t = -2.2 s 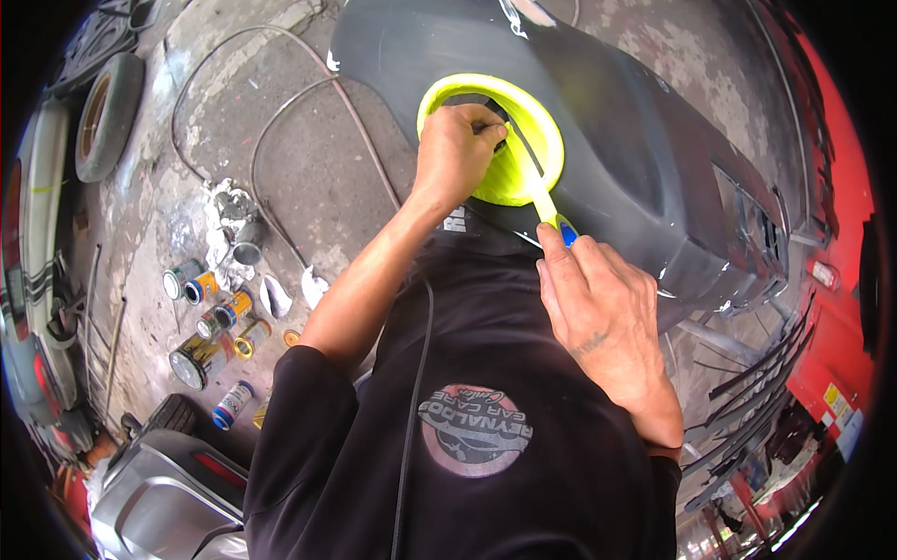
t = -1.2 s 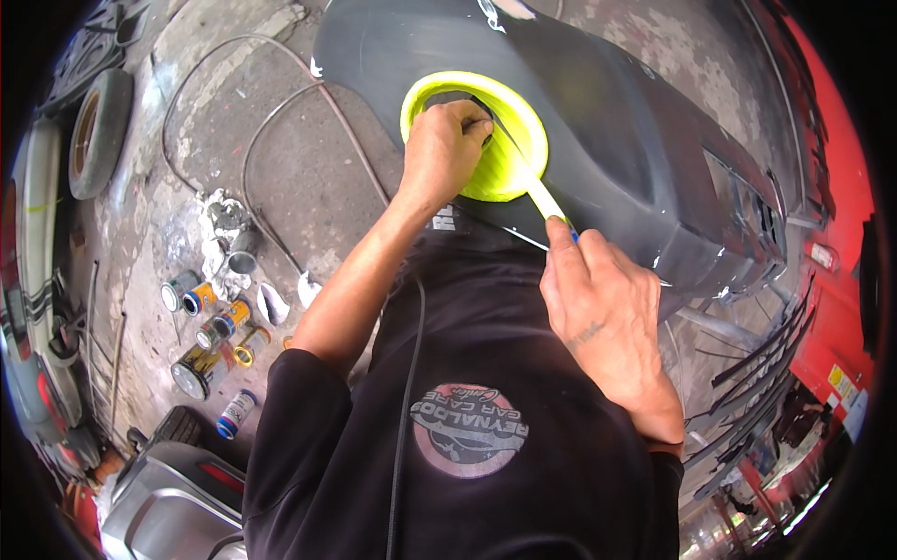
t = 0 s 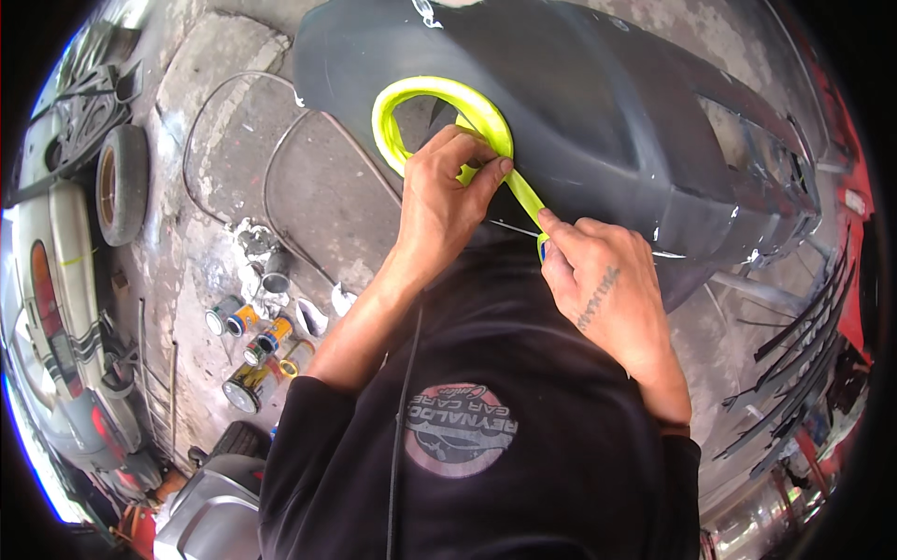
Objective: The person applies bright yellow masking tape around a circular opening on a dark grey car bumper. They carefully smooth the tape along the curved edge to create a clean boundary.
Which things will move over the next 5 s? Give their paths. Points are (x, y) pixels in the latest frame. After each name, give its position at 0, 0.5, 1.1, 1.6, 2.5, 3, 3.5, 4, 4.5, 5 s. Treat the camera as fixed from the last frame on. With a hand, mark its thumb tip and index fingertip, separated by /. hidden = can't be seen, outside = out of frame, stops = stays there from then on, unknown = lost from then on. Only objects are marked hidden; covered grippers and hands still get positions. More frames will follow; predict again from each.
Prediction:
yellow masking tape roll with blue core: (549, 248) (595, 270) (529, 223) (541, 221) (530, 203) (520, 210) (527, 207) (545, 211) (547, 213) (557, 222)
left hand: (506, 164)/(494, 155) (503, 187)/(484, 159) (486, 170)/(484, 166) (459, 108)/(460, 109) (469, 104)/(465, 101) stops
right hand: (557, 251)/(549, 223) (597, 261)/(586, 217) (547, 237)/(515, 195) (544, 242)/(510, 199) (534, 240)/(509, 195) (523, 257)/(489, 213) (533, 250)/(503, 203) (543, 255)/(530, 206) (541, 252)/(538, 204) (548, 258)/(546, 211)

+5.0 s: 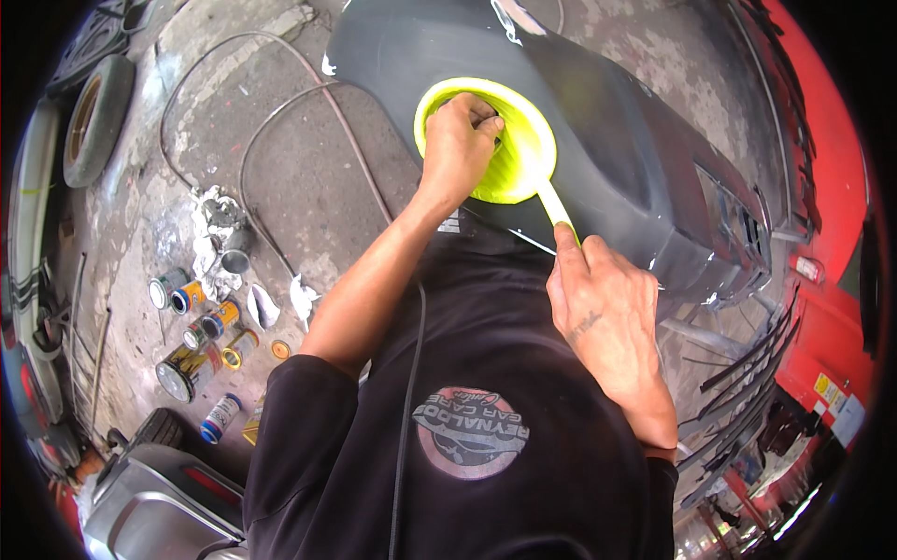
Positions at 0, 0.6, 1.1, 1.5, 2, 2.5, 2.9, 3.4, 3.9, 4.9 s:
yellow masking tape roll with blue core: (573, 242) (577, 244) (561, 248) (635, 281) (669, 207) (658, 202) (656, 200) (654, 201) (656, 199) (667, 201)
left hand: (498, 120)/(489, 116) (523, 156)/(515, 145) (540, 173)/(527, 163) (527, 188)/(520, 166) (504, 209)/(493, 162) (492, 148)/(482, 129) (491, 139)/(483, 123) (470, 121)/(474, 117) (426, 175)/(449, 156) (409, 112)/(395, 90)
right hand: (560, 273)/(566, 231) (564, 272)/(572, 231) (554, 279)/(562, 245) (647, 285)/(652, 241) (707, 207)/(703, 168) (685, 204)/(690, 168) (678, 203)/(686, 168) (672, 203)/(679, 169) (670, 201)/(678, 167) (672, 200)/(686, 166)

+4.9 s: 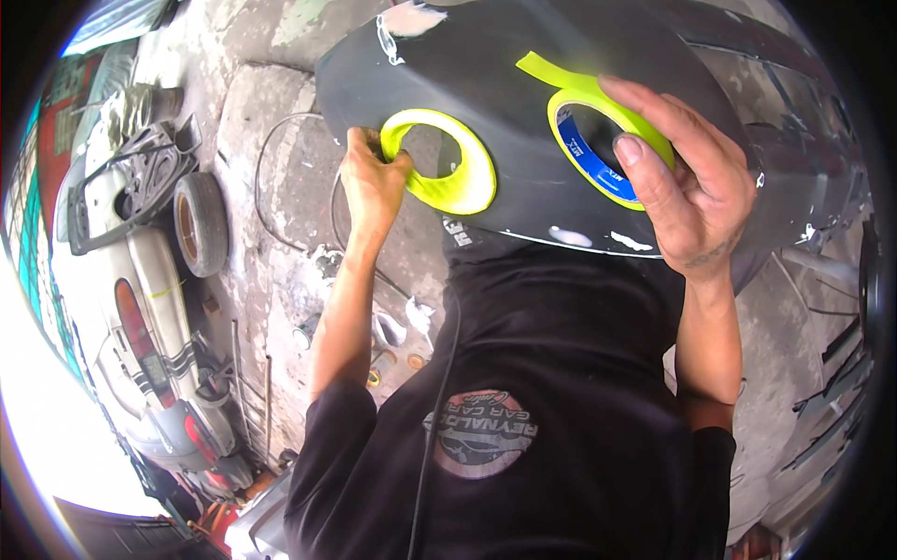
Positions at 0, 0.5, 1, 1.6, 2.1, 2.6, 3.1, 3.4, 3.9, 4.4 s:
left hand: (400, 153)/(378, 142) (402, 148)/(378, 143) (406, 132)/(381, 128) (403, 158)/(383, 152) (409, 152)/(384, 153) (399, 141)/(380, 149) (402, 154)/(381, 146) (408, 159)/(382, 144) (431, 178)/(411, 183) (435, 178)/(413, 179)
right hand: (624, 137)/(608, 80) (625, 143)/(609, 82) (622, 141)/(608, 83) (627, 143)/(610, 83) (628, 145)/(611, 85) (624, 138)/(606, 84) (628, 134)/(608, 82) (633, 133)/(617, 83) (646, 131)/(638, 78) (647, 123)/(635, 71)

